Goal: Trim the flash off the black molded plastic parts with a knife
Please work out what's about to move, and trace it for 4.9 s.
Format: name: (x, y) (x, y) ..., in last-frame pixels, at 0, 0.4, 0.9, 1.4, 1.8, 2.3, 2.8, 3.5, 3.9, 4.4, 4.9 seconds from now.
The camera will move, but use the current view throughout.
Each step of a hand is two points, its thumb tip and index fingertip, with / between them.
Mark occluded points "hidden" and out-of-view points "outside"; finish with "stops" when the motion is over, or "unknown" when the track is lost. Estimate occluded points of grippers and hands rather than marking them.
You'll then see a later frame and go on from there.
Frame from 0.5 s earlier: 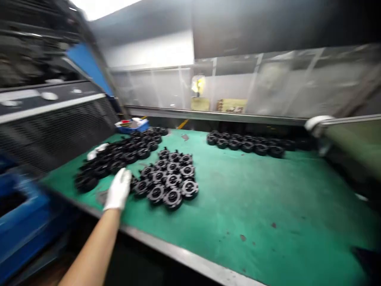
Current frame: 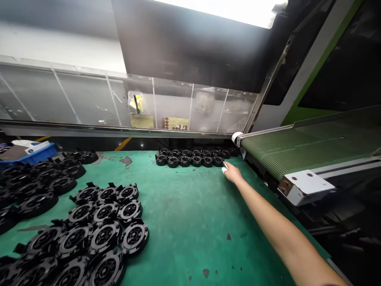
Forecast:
black round molded plastic part: (218, 162) (220, 178) outside outside outside outside outside outside outside (183, 281) (187, 285)
small trimming knife: (226, 167) (225, 175) (242, 281) outside outside outside (259, 255) outside outside (208, 279) (228, 229)
right hand: (221, 171)/(222, 167) (219, 182)/(221, 180) outside/(234, 277) outside/(227, 279) outside/(224, 285) outside (274, 278)/(257, 256) outside unknown

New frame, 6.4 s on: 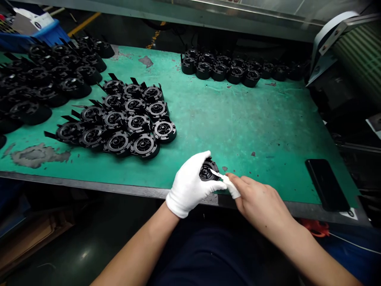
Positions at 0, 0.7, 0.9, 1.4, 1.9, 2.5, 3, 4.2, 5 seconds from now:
small trimming knife: (223, 178) (220, 176) (218, 173) (220, 171) (222, 180) (223, 178) (224, 181) (227, 170) (227, 178)
left hand: (226, 186)/(210, 153) (223, 197)/(203, 146) (226, 185)/(204, 150) (227, 185)/(205, 151) (228, 185)/(205, 151) (227, 187)/(205, 151) (227, 187)/(206, 151) (226, 186)/(208, 152) (225, 184)/(200, 154)
right hand: (243, 191)/(227, 174) (232, 181)/(220, 175) (232, 179)/(218, 171) (238, 178)/(225, 168) (232, 191)/(225, 192) (236, 188)/(225, 185) (243, 190)/(235, 191) (240, 175)/(235, 177) (233, 190)/(224, 187)

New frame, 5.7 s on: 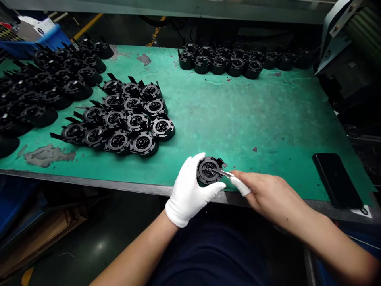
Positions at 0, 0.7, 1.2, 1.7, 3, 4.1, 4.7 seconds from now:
small trimming knife: (231, 176) (229, 182) (223, 170) (230, 178) (227, 174) (235, 179) (227, 172)
left hand: (223, 184)/(206, 155) (225, 186)/(202, 158) (220, 192)/(202, 167) (219, 190)/(206, 152) (225, 185)/(209, 163) (223, 191)/(209, 157) (215, 186)/(214, 154)
right hand: (245, 186)/(229, 173) (242, 196)/(224, 182) (228, 178)/(218, 167) (244, 191)/(229, 176) (239, 183)/(230, 172) (246, 187)/(236, 180) (247, 177)/(231, 167)

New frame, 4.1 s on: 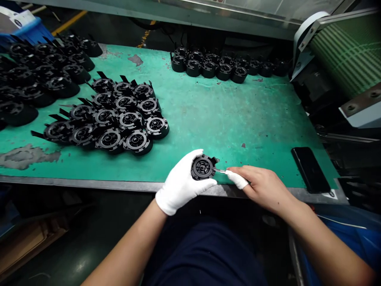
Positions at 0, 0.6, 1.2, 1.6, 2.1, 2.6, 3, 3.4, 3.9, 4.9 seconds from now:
small trimming knife: (227, 172) (220, 167) (225, 186) (223, 181) (222, 179) (222, 181) (231, 167) (218, 162) (217, 161) (220, 171)
left hand: (217, 183)/(203, 152) (209, 179)/(208, 149) (223, 182)/(204, 154) (223, 182)/(204, 154) (223, 183)/(205, 154) (222, 182)/(204, 151) (214, 175)/(194, 139) (213, 175)/(201, 142) (214, 169)/(198, 145) (212, 175)/(198, 142)
right hand: (237, 179)/(227, 173) (238, 170)/(223, 163) (238, 194)/(220, 183) (236, 189)/(220, 180) (235, 187)/(219, 178) (239, 189)/(220, 183) (244, 174)/(229, 167) (232, 165)/(217, 159) (228, 166)/(218, 158) (232, 178)/(218, 170)

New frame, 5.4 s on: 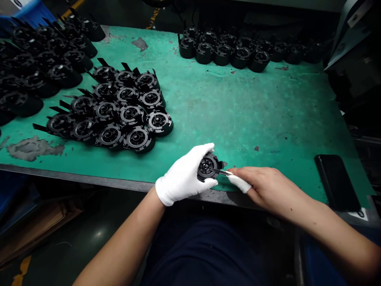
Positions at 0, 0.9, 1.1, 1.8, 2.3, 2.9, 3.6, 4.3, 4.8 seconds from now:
black round molded plastic part: (208, 167) (208, 166) (204, 173) (202, 173) (202, 175) (204, 172) (191, 168) (190, 175) (209, 212)
small trimming knife: (229, 174) (228, 172) (224, 192) (211, 231) (229, 208) (250, 158) (217, 177) (221, 181) (236, 219)
left hand: (216, 181)/(216, 145) (218, 187)/(216, 149) (215, 183)/(198, 153) (217, 184)/(193, 156) (214, 182)/(195, 158) (211, 186)/(191, 148) (205, 179)/(190, 147) (205, 186)/(189, 148) (207, 214)/(204, 188)
right hand: (242, 184)/(225, 174) (235, 178)/(231, 186) (229, 202)/(218, 200) (206, 213)/(201, 224) (221, 212)/(216, 202) (253, 169)/(242, 158) (231, 183)/(215, 173) (210, 192)/(206, 165) (216, 226)/(215, 200)

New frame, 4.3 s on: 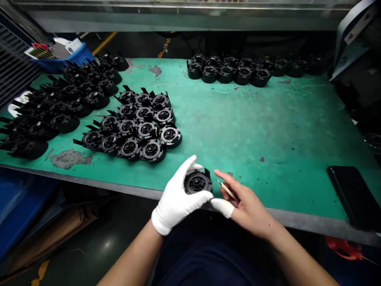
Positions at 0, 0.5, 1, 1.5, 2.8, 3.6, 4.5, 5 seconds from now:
black round molded plastic part: (198, 184) (215, 221) (211, 208) (210, 207) (199, 209) (199, 209) (198, 210) (198, 212)
small trimming knife: (227, 191) (243, 229) (223, 213) (220, 213) (216, 218) (214, 215) (211, 212) (211, 211)
left hand: (211, 195)/(196, 159) (213, 221)/(210, 196) (210, 206)/(210, 198) (208, 207)/(209, 200) (207, 214)/(205, 198) (205, 214)/(207, 204) (205, 218)/(210, 218) (205, 220)/(210, 223)
right hand: (216, 201)/(213, 175) (223, 235)/(221, 209) (227, 219)/(221, 231) (223, 216)/(228, 234) (220, 225)/(207, 219) (217, 220)/(207, 224) (215, 215)/(210, 228) (216, 213)/(209, 226)

